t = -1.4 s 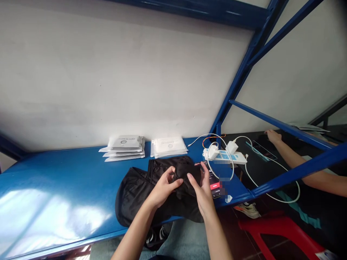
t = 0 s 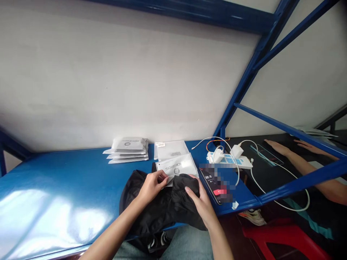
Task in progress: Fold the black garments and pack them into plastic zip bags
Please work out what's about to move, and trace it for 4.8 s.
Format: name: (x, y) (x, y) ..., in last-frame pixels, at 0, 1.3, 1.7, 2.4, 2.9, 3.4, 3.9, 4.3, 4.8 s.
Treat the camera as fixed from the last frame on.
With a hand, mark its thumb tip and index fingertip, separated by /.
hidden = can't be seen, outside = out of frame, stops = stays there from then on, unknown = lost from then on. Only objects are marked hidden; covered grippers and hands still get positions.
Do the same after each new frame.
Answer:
black garment: (185, 189) (186, 185) (186, 183) (185, 181) (179, 178) (180, 181) (181, 177) hidden hidden
frosted zip bag with logo: (177, 168) (172, 166) (171, 167) (174, 166) (173, 168) (178, 172) (177, 171) (174, 171) (170, 171)
left hand: (170, 177)/(168, 182) (170, 185)/(171, 188) (172, 188)/(171, 191) (172, 187)/(173, 188) (170, 185)/(172, 185) (158, 181)/(169, 176) (165, 184)/(167, 186) (151, 175)/(159, 178) (151, 173)/(154, 177)

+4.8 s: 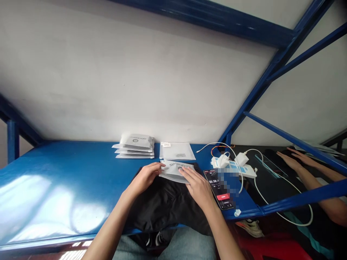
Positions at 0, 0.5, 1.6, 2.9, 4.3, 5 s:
black garment: (166, 202) (166, 202) (161, 193) (158, 201) (154, 201) (156, 197)
frosted zip bag with logo: (177, 170) (141, 132) (134, 138) stops
left hand: (159, 171)/(161, 175) (161, 178)/(161, 174) (150, 165)/(150, 164) (150, 179)/(146, 175) (136, 179)/(140, 178) (113, 212)/(115, 217)
right hand: (188, 183)/(182, 170) (152, 143)/(141, 133) (184, 165)/(185, 164) (186, 176)/(186, 174) (192, 194)/(187, 183) (203, 206)/(199, 203)

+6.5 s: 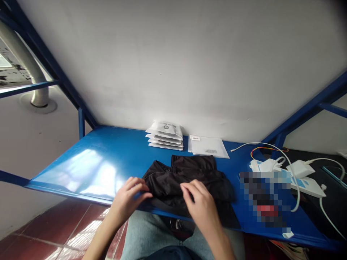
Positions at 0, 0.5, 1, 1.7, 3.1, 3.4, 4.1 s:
black garment: (182, 183) (182, 184) (198, 181) (202, 181) (231, 178) (223, 183) (223, 188)
frosted zip bag with label: (207, 146) (207, 146) (207, 146) (207, 146) (207, 146) (207, 145) (210, 162)
left hand: (150, 191)/(147, 189) (140, 210)/(143, 213) (147, 192)/(151, 182) (158, 185)/(162, 171) (229, 180)/(217, 171) (203, 151)/(202, 151) (206, 173)/(205, 176)
right hand: (182, 188)/(178, 187) (138, 186)/(143, 175) (185, 172)/(177, 166) (173, 185)/(177, 167) (238, 182)/(240, 169) (230, 180)/(236, 168) (232, 189)/(228, 176)

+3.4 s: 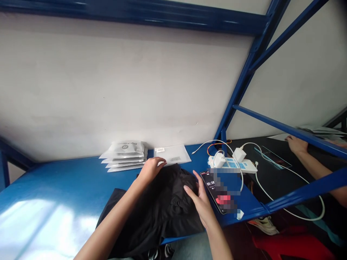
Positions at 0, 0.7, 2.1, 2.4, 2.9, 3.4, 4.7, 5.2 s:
black garment: (183, 191) (179, 197) (179, 189) (176, 183) (176, 179) (174, 174) (172, 174) hidden
frosted zip bag with label: (172, 155) (175, 171) (168, 168) (167, 169) (172, 167) (173, 168) (173, 170) (175, 177)
left hand: (165, 163)/(165, 163) (167, 186)/(168, 189) (166, 189)/(169, 189) (165, 192)/(168, 191) (165, 191)/(169, 174) (158, 189)/(171, 177) (157, 190)/(163, 188) (155, 197)/(168, 191)
right hand: (187, 186)/(194, 172) (184, 196)/(184, 183) (176, 185)/(183, 174) (171, 184)/(180, 174) (178, 180)/(186, 173) (172, 177)/(182, 173) (169, 180)/(179, 167) (164, 177)/(163, 166)

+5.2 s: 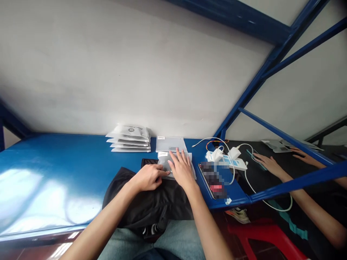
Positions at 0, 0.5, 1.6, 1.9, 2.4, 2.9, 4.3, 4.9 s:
black garment: (155, 202) (155, 202) (155, 202) (155, 202) (155, 202) (155, 202) (157, 189) (157, 187)
frosted zip bag with label: (177, 165) (175, 166) (171, 161) (168, 163) (171, 152) (127, 126) (129, 130) (129, 130)
left hand: (159, 178)/(171, 175) (153, 174)/(161, 172) (153, 165)/(148, 167) (156, 170)/(151, 171) (152, 168)/(150, 166) (156, 169)/(156, 166) (148, 164)/(145, 159) (147, 163)/(144, 156)
right hand: (170, 162)/(170, 152) (167, 164)/(169, 156) (191, 167)/(189, 167) (180, 171)/(170, 159) (185, 161)/(176, 149) (141, 131)/(128, 122) (179, 162)/(181, 158) (180, 165)/(183, 152)

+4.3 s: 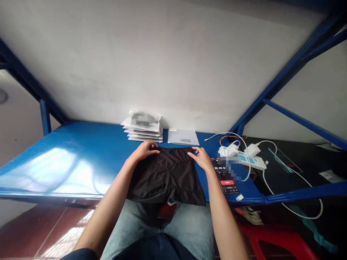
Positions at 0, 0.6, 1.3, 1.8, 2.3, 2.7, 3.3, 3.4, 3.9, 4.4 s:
black garment: (167, 176) (167, 174) (162, 179) (166, 179) (167, 180) (163, 186) (165, 178) (163, 176) (165, 172) (168, 170)
left hand: (160, 152)/(157, 148) (159, 151)/(156, 144) (152, 157)/(150, 157) (156, 172)/(163, 159) (143, 198)/(154, 172) (117, 200)/(130, 195) (133, 172)/(133, 175) (134, 171)/(134, 171) (129, 175)/(127, 172) (110, 166)/(111, 164)
right hand: (189, 153)/(191, 149) (190, 156)/(194, 143) (193, 158)/(191, 161) (187, 168)/(182, 157) (193, 189)/(188, 171) (207, 198)/(194, 193) (197, 170)/(197, 170) (196, 170)/(197, 168) (178, 170)/(177, 169) (128, 177)/(126, 172)

